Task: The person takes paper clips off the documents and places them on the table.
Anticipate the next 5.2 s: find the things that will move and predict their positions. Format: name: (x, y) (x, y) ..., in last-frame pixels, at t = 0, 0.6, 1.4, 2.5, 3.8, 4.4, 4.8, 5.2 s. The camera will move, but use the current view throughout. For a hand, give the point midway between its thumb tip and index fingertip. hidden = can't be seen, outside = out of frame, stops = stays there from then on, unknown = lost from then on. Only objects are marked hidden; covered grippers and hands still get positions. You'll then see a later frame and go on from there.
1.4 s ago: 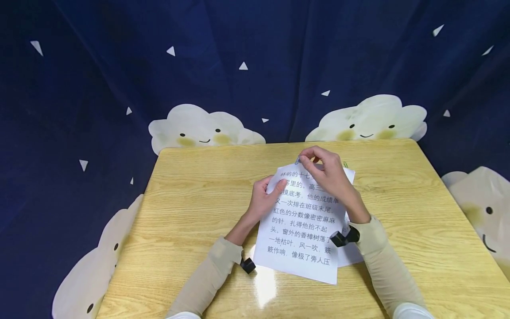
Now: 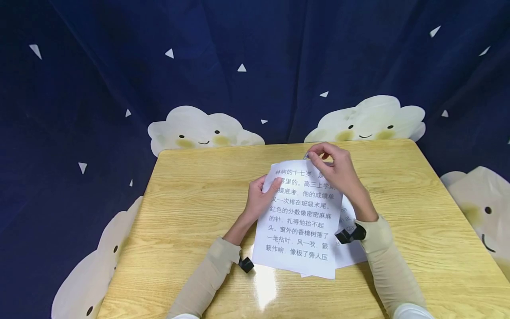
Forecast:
white document with Chinese text: (298, 217) (295, 211) (288, 202) (280, 195) (274, 193) stops
blue paper clip: (306, 156) (313, 153) (320, 150) (328, 148) (341, 152) (346, 159) (349, 162) (350, 163)
left hand: (285, 180) (279, 175) (270, 169) (261, 165) (255, 164) stops
right hand: (311, 155) (318, 151) (324, 147) (332, 145) (344, 148) (349, 155) (352, 157) (353, 159)

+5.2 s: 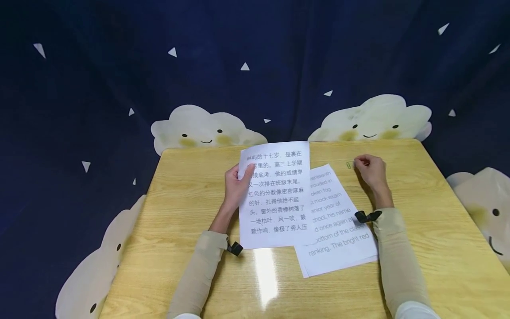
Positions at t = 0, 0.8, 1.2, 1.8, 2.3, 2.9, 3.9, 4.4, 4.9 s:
white document with Chinese text: (275, 195) (269, 196) (264, 196) (253, 200) (247, 204) (234, 206) (230, 208) stops
left hand: (256, 165) (252, 167) (246, 168) (236, 172) (230, 175) (221, 177) (235, 170) (278, 187) (280, 183)
right hand: (357, 159) (358, 163) (358, 162) (357, 162) (358, 162) (361, 161) (366, 161) (366, 164) (350, 173)

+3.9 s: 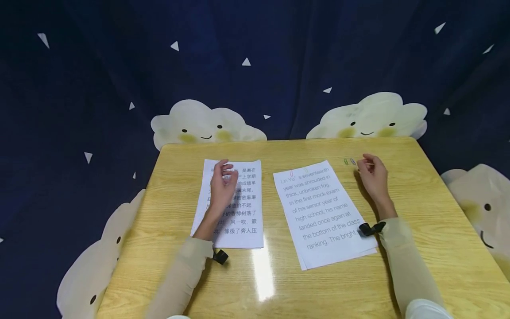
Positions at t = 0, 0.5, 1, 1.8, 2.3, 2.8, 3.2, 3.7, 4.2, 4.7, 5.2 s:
white document with English text: (324, 212) (324, 212) (325, 212) (325, 213) (320, 213) (305, 214) (300, 221) stops
yellow paper clip: hidden hidden hidden hidden (310, 164) (303, 164) (304, 170) stops
left hand: (235, 165) (278, 182) (280, 178) (298, 184) (292, 177) (282, 174) (281, 179) stops
right hand: (364, 158) (363, 161) (348, 169) (345, 172) (346, 170) (330, 173) (325, 161) (308, 168) stops

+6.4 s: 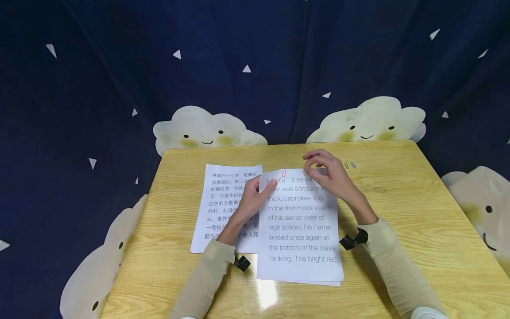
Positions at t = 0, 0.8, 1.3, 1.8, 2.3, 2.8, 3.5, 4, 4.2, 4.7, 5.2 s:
yellow paper clip: (305, 172) (306, 171) (305, 170) (305, 169) (305, 167) (305, 167) (307, 165) (310, 164) (312, 162) (316, 162) (321, 161)
right hand: (307, 170) (307, 170) (307, 169) (307, 169) (308, 167) (308, 167) (310, 165) (313, 163) (315, 163) (320, 162) (325, 161)

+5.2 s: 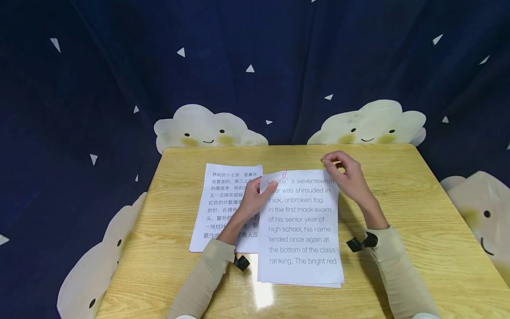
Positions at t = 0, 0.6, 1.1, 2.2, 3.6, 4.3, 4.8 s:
yellow paper clip: (322, 162) (326, 163) (330, 163) (335, 166) (341, 175) (341, 180) (344, 185)
right hand: (326, 162) (331, 163) (334, 163) (340, 165) (344, 174) (344, 180) (348, 183)

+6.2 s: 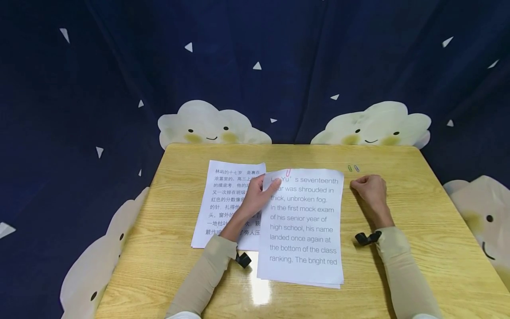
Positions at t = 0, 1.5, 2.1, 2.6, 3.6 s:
right hand: (356, 185) (360, 175) (352, 167) (347, 162) (329, 163)

